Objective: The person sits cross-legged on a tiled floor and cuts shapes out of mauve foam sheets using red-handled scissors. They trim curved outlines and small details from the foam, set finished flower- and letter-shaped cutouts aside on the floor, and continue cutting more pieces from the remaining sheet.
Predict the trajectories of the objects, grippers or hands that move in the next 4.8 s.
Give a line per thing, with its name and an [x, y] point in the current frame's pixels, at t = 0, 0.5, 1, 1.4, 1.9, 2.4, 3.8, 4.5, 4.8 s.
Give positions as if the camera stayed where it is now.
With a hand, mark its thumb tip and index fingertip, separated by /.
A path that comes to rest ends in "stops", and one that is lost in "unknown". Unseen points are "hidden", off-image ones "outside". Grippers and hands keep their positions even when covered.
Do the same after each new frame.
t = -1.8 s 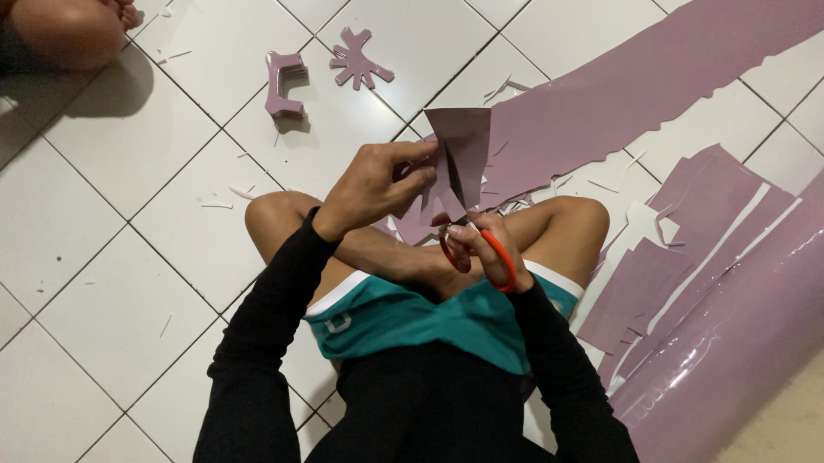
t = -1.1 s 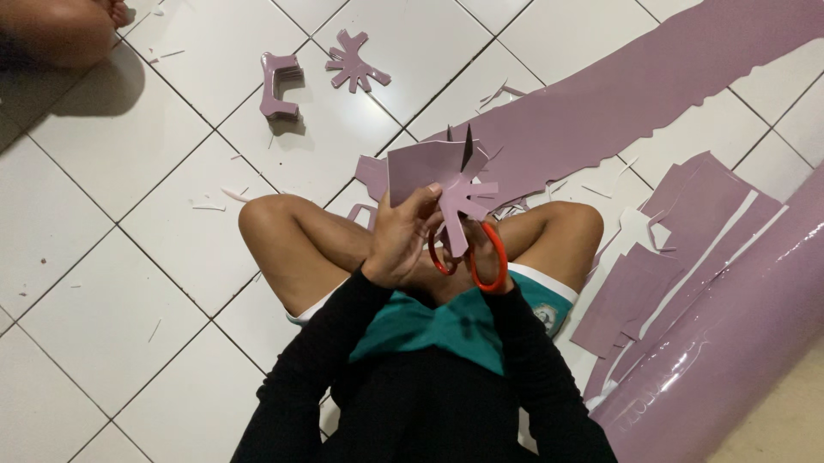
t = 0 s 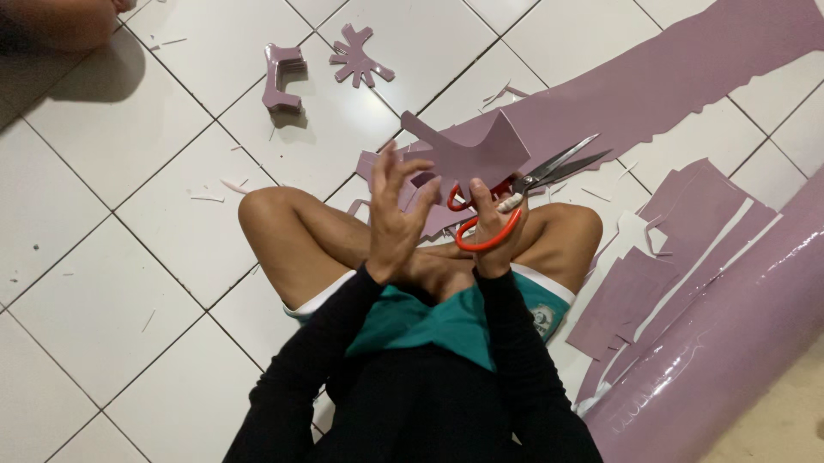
red-handled scissors: [518, 188] [452, 221] [455, 221] [456, 223] [457, 219] [457, 221] [469, 231] [514, 192] [500, 192]
mauve flower-shaped foam cutout: [466, 157] [415, 122] [433, 138] [434, 142] [441, 164] [440, 167] [454, 193] [459, 184] [447, 154]
left hand: [440, 188]/[433, 166] [413, 151]/[403, 122] [432, 170]/[421, 139] [436, 174]/[419, 140] [432, 177]/[379, 111] [429, 181]/[416, 132] [439, 181]/[432, 179] [432, 174]/[417, 142] [444, 184]/[434, 155]
right hand: [474, 183]/[486, 173] [441, 230]/[435, 223] [442, 221]/[434, 215] [441, 224]/[441, 235] [445, 222]/[430, 210] [449, 226]/[432, 228] [464, 222]/[440, 235] [475, 194]/[487, 180] [463, 193]/[469, 180]

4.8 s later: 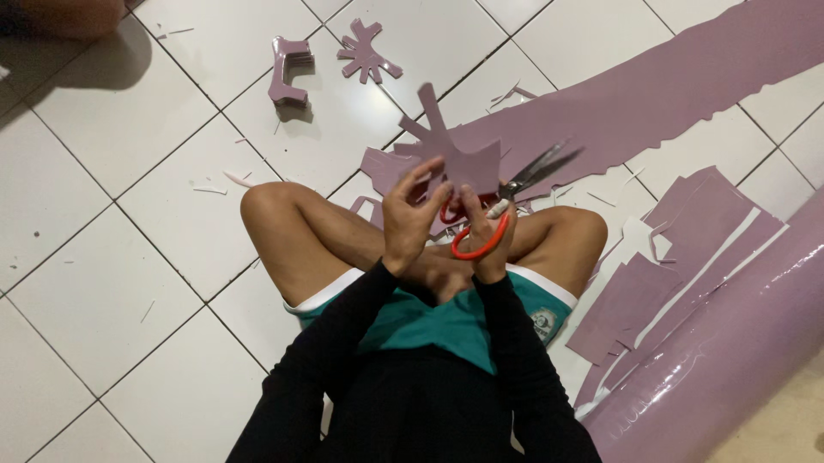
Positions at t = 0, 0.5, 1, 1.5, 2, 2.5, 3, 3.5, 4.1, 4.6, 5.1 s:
red-handled scissors: [505, 194] [456, 221] [459, 220] [460, 223] [461, 226] [473, 232] [470, 235] [466, 235] [466, 240] [475, 227] [459, 229]
mauve flower-shaped foam cutout: [453, 154] [432, 138] [435, 140] [443, 165] [441, 176] [454, 199] [460, 204] [456, 210] [408, 223] [363, 117] [406, 138]
left hand: [449, 184]/[440, 155] [432, 168]/[421, 138] [439, 176]/[428, 145] [434, 174]/[384, 111] [430, 182]/[419, 141] [414, 199]/[435, 197] [449, 186]/[439, 157] [446, 189]/[441, 159] [416, 198]/[433, 177] [377, 125]/[374, 124] [427, 171]/[424, 166]
right hand: [467, 194]/[474, 182] [448, 224]/[436, 216] [449, 223]/[439, 231] [448, 225]/[433, 221] [454, 229]/[455, 256] [479, 223]/[460, 245] [463, 226]/[445, 246] [462, 232]/[448, 239] [452, 244]/[455, 245] [457, 230]/[456, 230] [448, 230]/[437, 219]

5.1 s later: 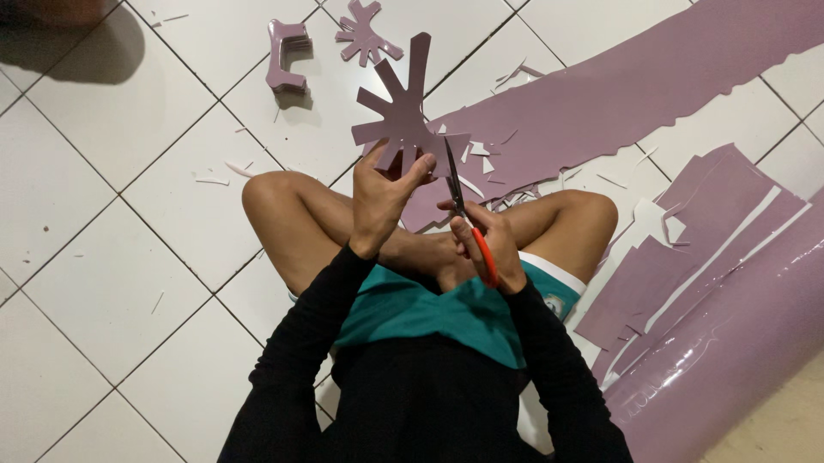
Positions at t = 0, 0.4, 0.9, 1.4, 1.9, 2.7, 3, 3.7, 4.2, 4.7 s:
red-handled scissors: [463, 216] [462, 216] [464, 215] [468, 211] [462, 211] [461, 208] [467, 207] [482, 230] [492, 219] [489, 224]
mauve flower-shaped foam cutout: [407, 123] [409, 128] [422, 144] [422, 155] [413, 151] [432, 180] [434, 180] [405, 182] [382, 105] [370, 41]
left hand: [430, 157]/[426, 152] [430, 163]/[428, 156] [440, 176]/[437, 177] [420, 164]/[374, 133] [438, 171]/[433, 121] [443, 173]/[442, 143] [443, 173]/[441, 141] [414, 189]/[437, 171] [372, 86]/[370, 93] [390, 58]/[392, 51]
right hand: [452, 218]/[441, 206] [451, 219]/[445, 228] [458, 222]/[435, 211] [465, 224]/[443, 221] [461, 222]/[436, 221] [457, 220]/[445, 227] [462, 216]/[444, 229] [472, 241]/[475, 246] [486, 223]/[479, 239] [480, 223]/[473, 237]

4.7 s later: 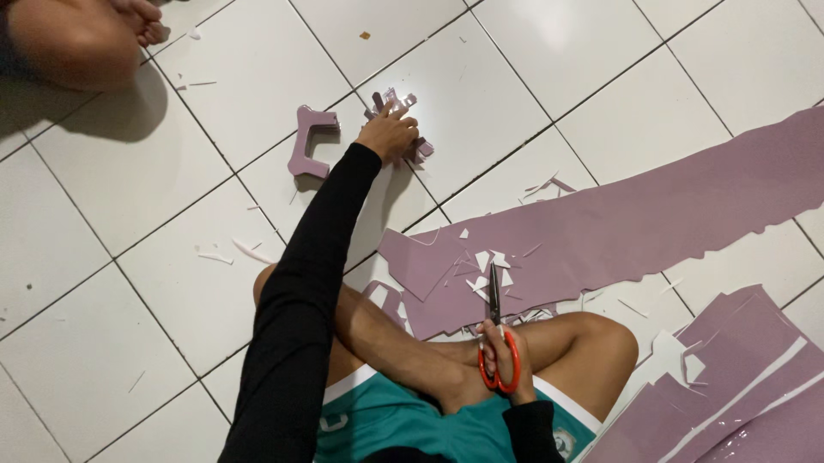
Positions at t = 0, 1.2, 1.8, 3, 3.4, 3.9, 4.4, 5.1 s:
red-handled scissors: [497, 324] [486, 311] [484, 310] [508, 343] [471, 362] [473, 363] [474, 357] [483, 361]
mauve flower-shaped foam cutout: [399, 129] [387, 162] [392, 169] [401, 205] stops
angular mauve foam piece: [417, 261] [417, 261] [417, 261] [446, 222] [471, 244] [480, 242] [483, 247] [491, 285]
left hand: [416, 139]/[419, 132] [406, 160]/[405, 157] [452, 165]/[446, 134] [420, 253]/[414, 229] [440, 298]/[438, 264] [450, 304]/[446, 266] [452, 306]/[449, 266] [463, 323]/[464, 291]
right hand: [489, 323]/[479, 334] [478, 314]/[471, 327] [475, 310]/[469, 324] [489, 347]/[487, 322] [465, 380]/[452, 342] [462, 382]/[451, 341] [458, 363]/[454, 360] [470, 365]/[465, 382]

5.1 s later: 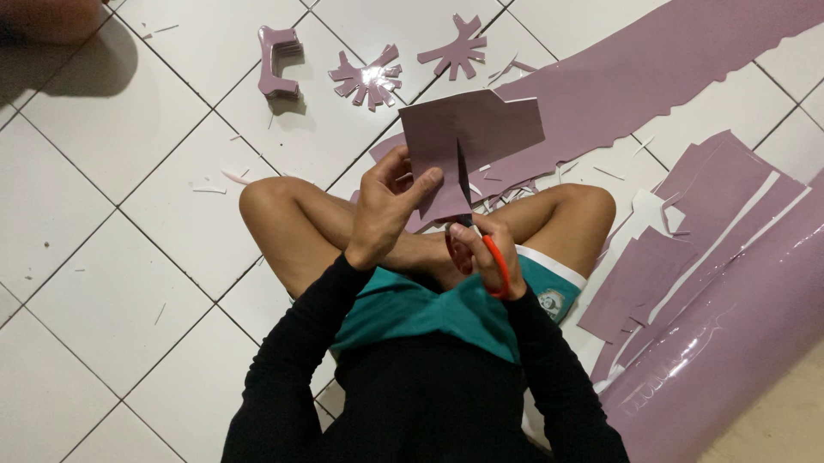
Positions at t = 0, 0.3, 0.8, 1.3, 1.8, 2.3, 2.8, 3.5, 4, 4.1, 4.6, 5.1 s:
angular mauve foam piece: [461, 141] [453, 142] [445, 145] [440, 157] [434, 173] [440, 181] [442, 204] [450, 178] [383, 132] [383, 134] [387, 134] [411, 91]
left hand: [437, 171]/[436, 149] [426, 162]/[428, 146] [424, 173]/[422, 160] [436, 182]/[426, 159] [425, 171]/[418, 137] [433, 180]/[430, 147] [436, 172]/[430, 123] [406, 147]/[396, 123] [430, 154]/[425, 154] [433, 160]/[425, 160] [431, 169]/[424, 163] [418, 154]/[405, 113]
right hand: [456, 225]/[456, 246] [458, 227]/[464, 252] [467, 227]/[457, 243] [459, 223]/[446, 236] [454, 230]/[458, 255] [460, 230]/[460, 251] [464, 240]/[458, 253] [469, 224]/[458, 236] [455, 210]/[442, 197] [453, 209]/[441, 193] [463, 209]/[453, 225] [445, 230]/[437, 227]

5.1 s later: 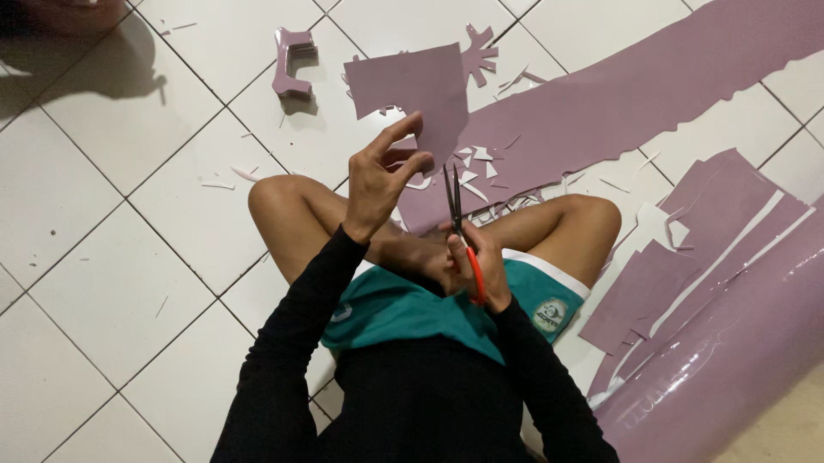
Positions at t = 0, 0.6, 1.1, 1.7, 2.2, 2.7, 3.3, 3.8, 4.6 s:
red-handled scissors: [458, 231] [460, 222] [463, 221] [475, 224] [477, 225] [481, 209] [486, 210] [499, 186] [461, 190]
angular mauve foam piece: [422, 96] [439, 105] [440, 123] [449, 148] [454, 153] [443, 184] [457, 191] [444, 174] [432, 160]
left hand: [427, 158]/[416, 118] [441, 174]/[428, 122] [445, 177]/[434, 132] [450, 188]/[413, 122] [439, 138]/[438, 105] [423, 179]/[413, 164] [437, 199]/[424, 186] [429, 179]/[418, 163] [430, 186]/[432, 180]
right hand: [450, 235]/[442, 232] [450, 230]/[444, 233] [450, 230]/[447, 241] [460, 229]/[459, 241] [469, 238]/[454, 249] [478, 222]/[462, 231] [483, 217]/[464, 221] [470, 193]/[480, 188] [435, 193]/[436, 196]

